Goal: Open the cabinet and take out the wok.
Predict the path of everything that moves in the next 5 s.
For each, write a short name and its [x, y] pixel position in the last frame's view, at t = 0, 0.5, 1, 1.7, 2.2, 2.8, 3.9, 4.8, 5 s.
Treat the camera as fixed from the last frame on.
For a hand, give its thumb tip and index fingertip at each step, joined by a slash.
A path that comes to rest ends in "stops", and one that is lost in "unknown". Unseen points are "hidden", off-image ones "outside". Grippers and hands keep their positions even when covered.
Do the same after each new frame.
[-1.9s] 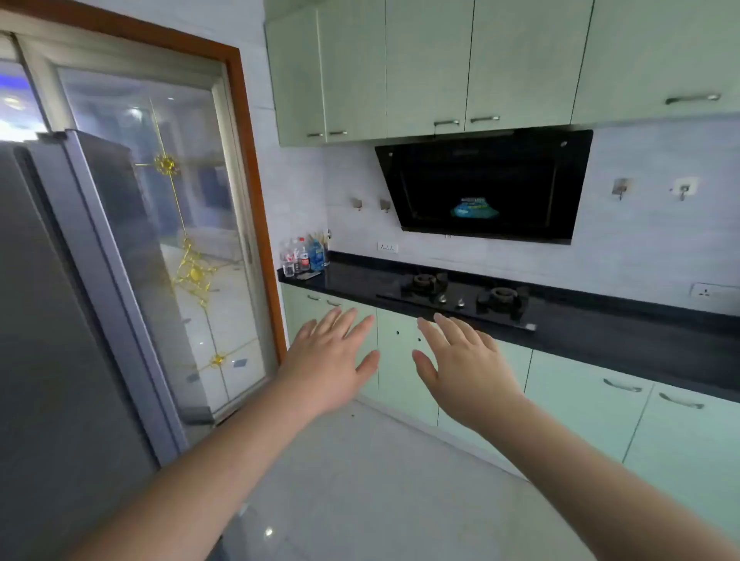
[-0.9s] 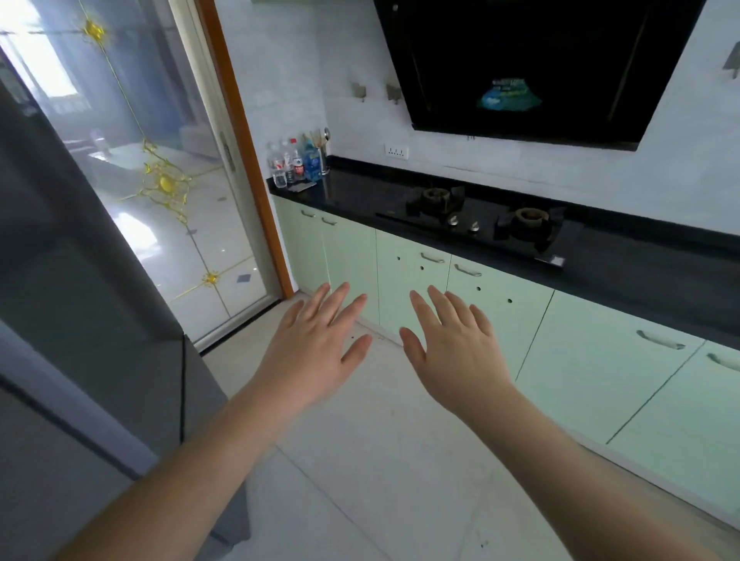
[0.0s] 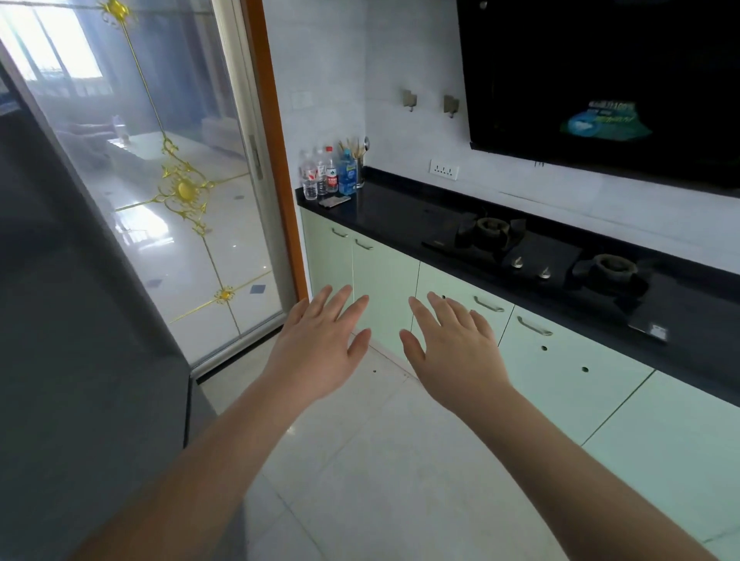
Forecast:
light green cabinet door: [385, 287] [385, 287] [385, 287] [385, 287] [385, 287] [385, 287] [385, 287] [385, 287] [395, 304]
left hand: [368, 326]/[367, 288] [402, 278]/[397, 253] [348, 243]/[345, 224] [312, 211]/[313, 198] [337, 200]/[337, 190] [335, 196]/[337, 189] [335, 218]/[340, 216] [333, 237]/[344, 233] [333, 238]/[341, 237]
right hand: [405, 329]/[413, 296] [428, 276]/[433, 254] [365, 242]/[372, 229] [326, 208]/[336, 204] [349, 204]/[357, 197] [343, 202]/[352, 196] [338, 219]/[350, 217] [344, 244]/[360, 243] [342, 246]/[357, 246]

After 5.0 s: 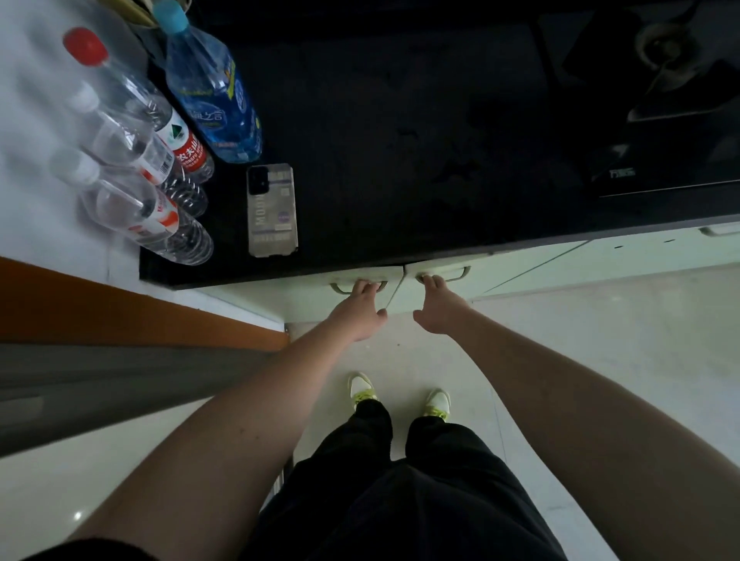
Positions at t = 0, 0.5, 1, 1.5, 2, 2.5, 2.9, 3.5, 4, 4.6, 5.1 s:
light green cabinet door: [318, 296] [303, 311] [284, 337] [274, 334] [274, 340] [266, 369] [248, 373] [235, 360] stops
light green cabinet door: [480, 278] [494, 292] [527, 323] [526, 327] [555, 333] [576, 335] stops
left hand: [384, 309]/[372, 280] [387, 333]/[374, 326] [374, 382]/[351, 400] [363, 396]/[360, 365] [366, 411]/[356, 408] [311, 468]/[289, 462] [253, 510]/[251, 491] [288, 452]/[284, 432] [401, 377]/[383, 350] [433, 287]/[420, 266] [437, 260]/[433, 239]
right hand: [423, 311]/[428, 275] [428, 337]/[438, 314] [489, 389]/[500, 383] [526, 424]/[522, 394] [537, 428]/[541, 410] [451, 425]/[452, 399] [428, 439]/[433, 405] [405, 443]/[414, 404] [441, 378]/[456, 338] [461, 280]/[476, 253] [461, 238]/[472, 214]

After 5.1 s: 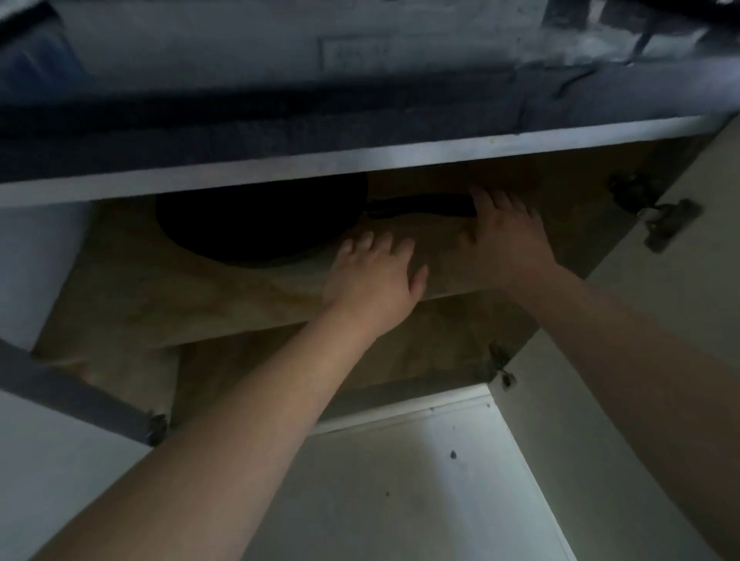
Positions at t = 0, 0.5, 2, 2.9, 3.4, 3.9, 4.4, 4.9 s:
black wok with long handle: [264, 216] [265, 230] [297, 254] [316, 252] [322, 353] hidden hidden hidden
left hand: [423, 263]/[409, 235] [398, 229]/[397, 239] [371, 305]/[365, 322] [390, 368]/[378, 379] outside unknown
right hand: [462, 230]/[471, 187] [443, 223]/[460, 209] [344, 399]/[343, 398] [361, 468]/[355, 492] unknown

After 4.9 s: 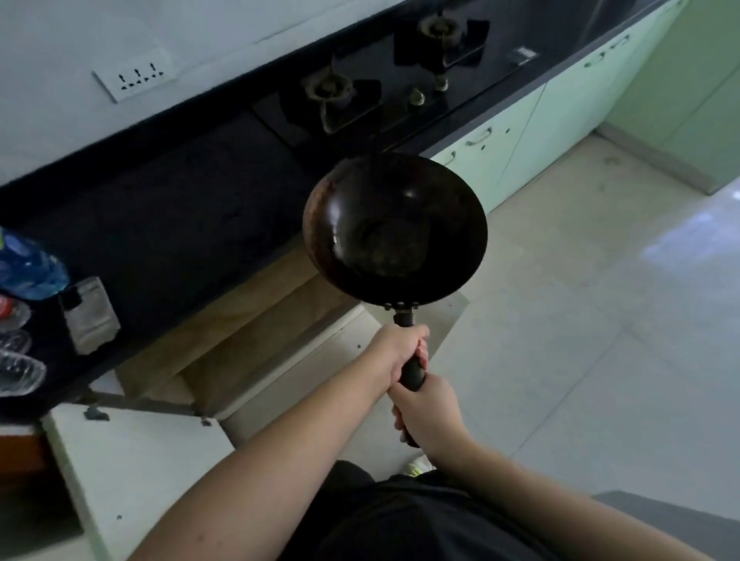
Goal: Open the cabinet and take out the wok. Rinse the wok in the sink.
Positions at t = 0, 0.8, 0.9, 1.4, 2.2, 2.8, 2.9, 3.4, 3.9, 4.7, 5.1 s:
black wok with long handle: [395, 229] [518, 152] [545, 157] [713, 192] outside outside outside outside outside outside outside
left hand: [427, 338]/[419, 341] [495, 267]/[488, 258] [515, 268]/[508, 259] [652, 289]/[653, 277] outside outside outside outside outside outside outside
right hand: [391, 385]/[390, 399] [441, 272]/[436, 281] [461, 274]/[454, 280] [608, 287]/[606, 288] [737, 218]/[734, 215] outside outside outside outside outside outside

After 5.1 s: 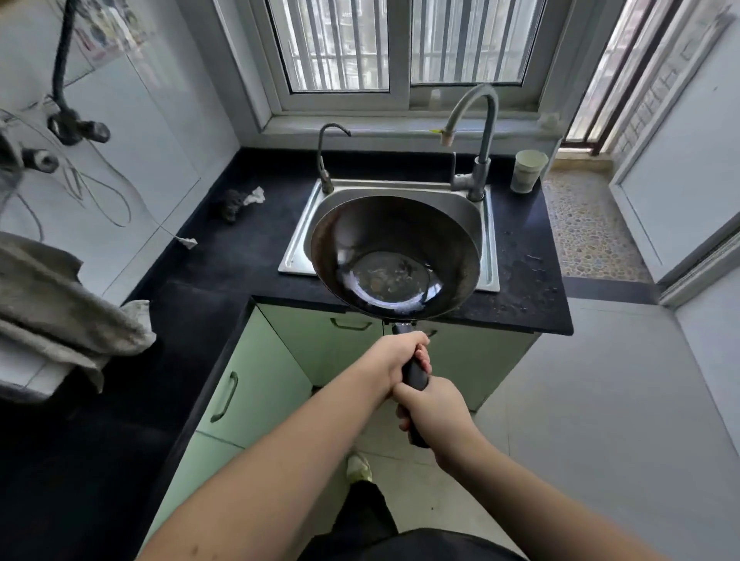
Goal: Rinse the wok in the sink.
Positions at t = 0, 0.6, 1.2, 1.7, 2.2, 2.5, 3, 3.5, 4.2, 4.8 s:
black wok with long handle: [394, 258] [379, 207] [400, 210] stops
left hand: [426, 346]/[416, 345] [400, 277]/[389, 269] [409, 265]/[403, 255] [408, 274]/[406, 263] [408, 262]/[404, 260] [406, 274]/[405, 272] [401, 276]/[399, 276] [401, 276]/[396, 274] [401, 275]/[397, 273] [405, 265]/[416, 276]
right hand: [399, 395]/[399, 401] [366, 290]/[364, 291] [384, 258]/[386, 266] [384, 269]/[383, 274] [422, 242]/[426, 256] [442, 222]/[440, 230] [461, 190]/[461, 177] [458, 169]/[446, 160] [448, 177]/[443, 176] [451, 232]/[445, 227]

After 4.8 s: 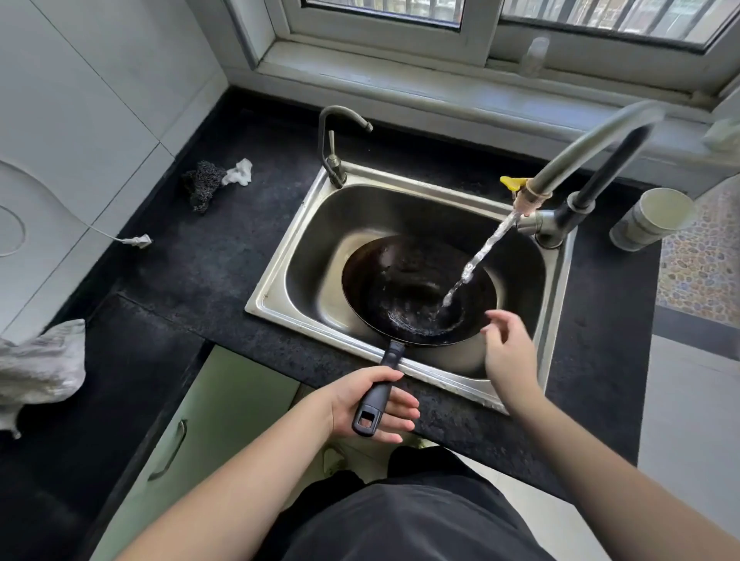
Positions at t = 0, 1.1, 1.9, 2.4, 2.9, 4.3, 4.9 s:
black wok with long handle: [419, 290] [395, 306] [408, 305] [409, 305] [397, 283] [398, 222] [408, 202]
left hand: [407, 377]/[418, 408] [385, 366]/[381, 372] [366, 404]/[355, 403] [367, 409]/[362, 400] [342, 423]/[347, 420] [349, 387]/[352, 380] [363, 377]/[362, 369]
right hand: [494, 326]/[487, 312] [371, 333]/[366, 360] [355, 362]/[348, 384] [359, 358]/[348, 379] [330, 381]/[318, 396] [337, 334]/[338, 343] [349, 331]/[345, 343]

